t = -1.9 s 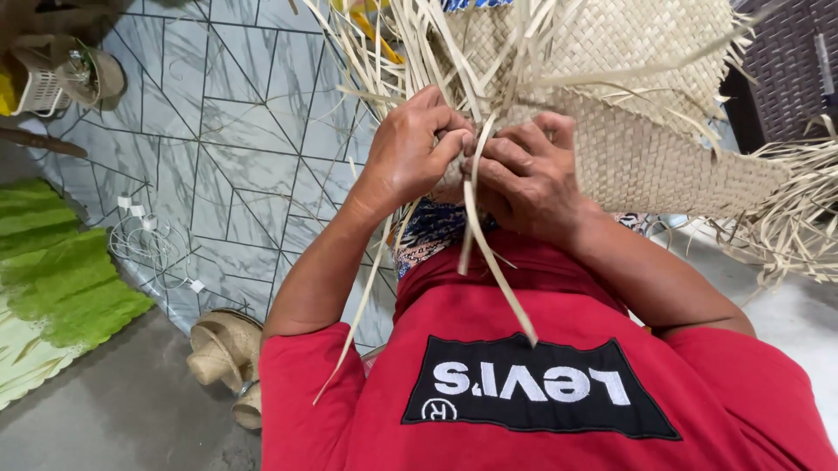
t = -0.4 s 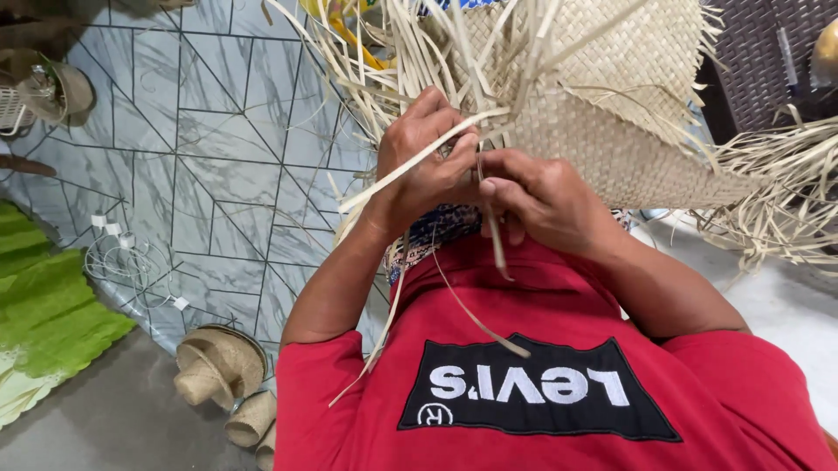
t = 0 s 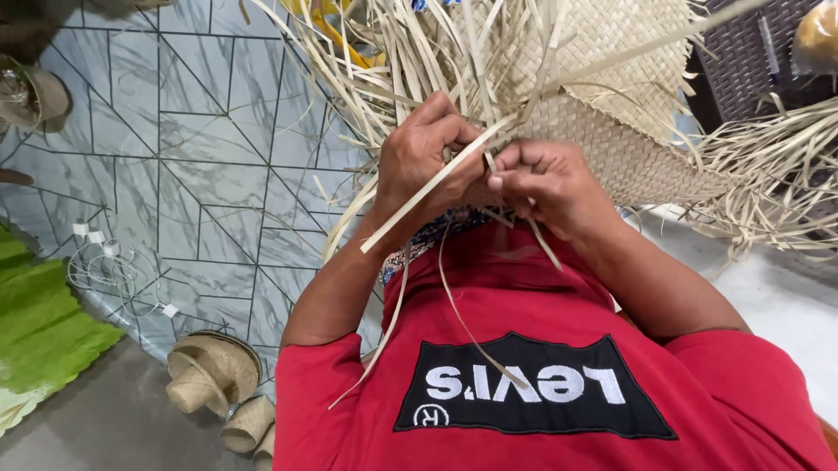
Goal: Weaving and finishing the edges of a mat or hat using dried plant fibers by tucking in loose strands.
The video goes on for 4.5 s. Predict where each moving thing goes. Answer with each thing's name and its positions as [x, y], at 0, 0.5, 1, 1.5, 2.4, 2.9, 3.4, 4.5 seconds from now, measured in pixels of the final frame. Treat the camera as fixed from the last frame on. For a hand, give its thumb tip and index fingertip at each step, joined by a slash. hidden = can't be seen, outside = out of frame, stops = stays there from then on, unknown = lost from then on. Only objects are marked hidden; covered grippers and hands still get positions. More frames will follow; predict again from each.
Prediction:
woven straw mat with loose strands: [557, 99] [561, 58] [570, 78] [559, 95] [561, 107] [560, 112] [563, 112] [575, 84]
left hand: [483, 140]/[473, 154] [470, 143]/[468, 145] [473, 154]/[469, 151] [476, 144]/[468, 147] [474, 146]/[470, 148] [478, 151]/[475, 151] [486, 153]/[480, 152] [490, 156]/[487, 150]
right hand: [495, 184]/[491, 183] [511, 117]/[502, 123] [492, 132]/[495, 127] [483, 161]/[486, 159] [488, 171]/[485, 167] [502, 159]/[509, 167] [508, 159]/[516, 163] [534, 140]/[530, 150]

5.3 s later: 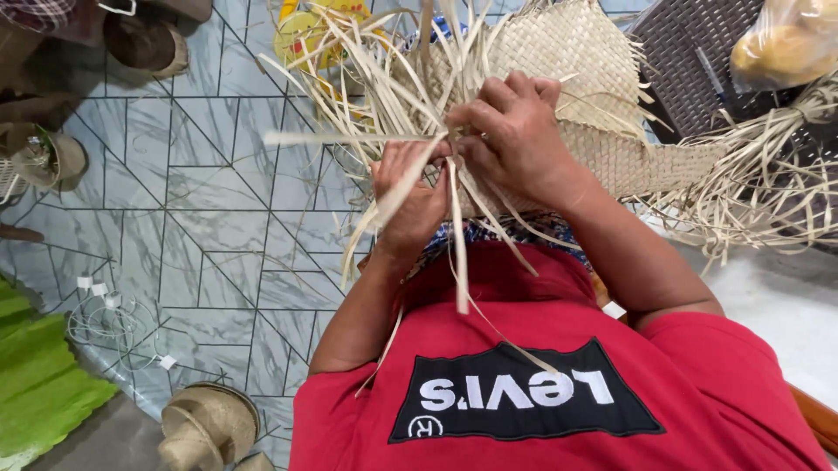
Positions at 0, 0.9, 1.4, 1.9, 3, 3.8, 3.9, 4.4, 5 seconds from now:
woven straw mat with loose strands: [563, 131] [542, 135] [552, 138] [550, 134] [560, 131] [554, 135] [552, 131] [539, 138] [537, 141]
left hand: [455, 162]/[449, 154] [465, 168]/[461, 164] [470, 174]/[465, 166] [478, 165]/[467, 167] [486, 169]/[477, 168] [488, 136]/[465, 167] [483, 134]/[463, 167] [469, 160]/[468, 164] [476, 160]/[477, 160]
right hand: [451, 135]/[455, 122] [477, 133]/[483, 129] [468, 168]/[489, 162] [495, 191]/[507, 187] [503, 162]/[509, 149] [467, 219]/[465, 216] [477, 225]/[470, 221] [568, 236]/[542, 236] [624, 291]/[618, 264]

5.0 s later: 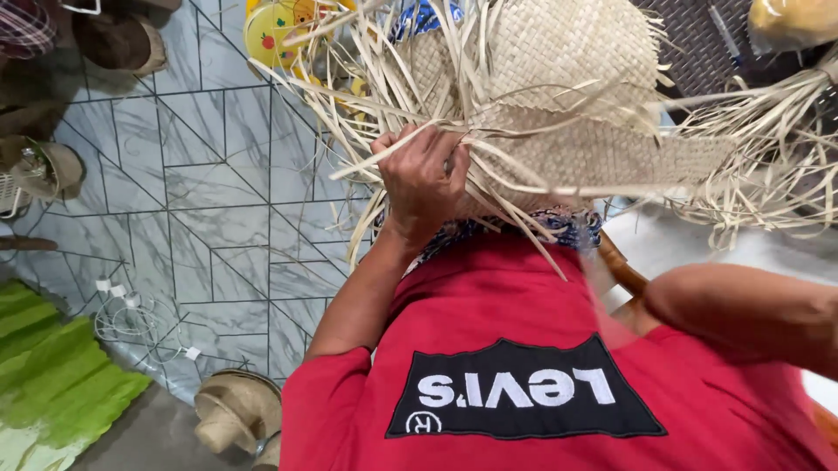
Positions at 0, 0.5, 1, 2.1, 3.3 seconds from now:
left hand: [460, 139]/[461, 139] [458, 133]/[451, 141] [343, 25]/[361, 39] [106, 163]/outside [428, 161]/[426, 161]
right hand: [624, 271]/[617, 242] [455, 182]/[460, 164] [465, 186]/[464, 178] [470, 190]/[453, 136] [480, 179]/[465, 161]

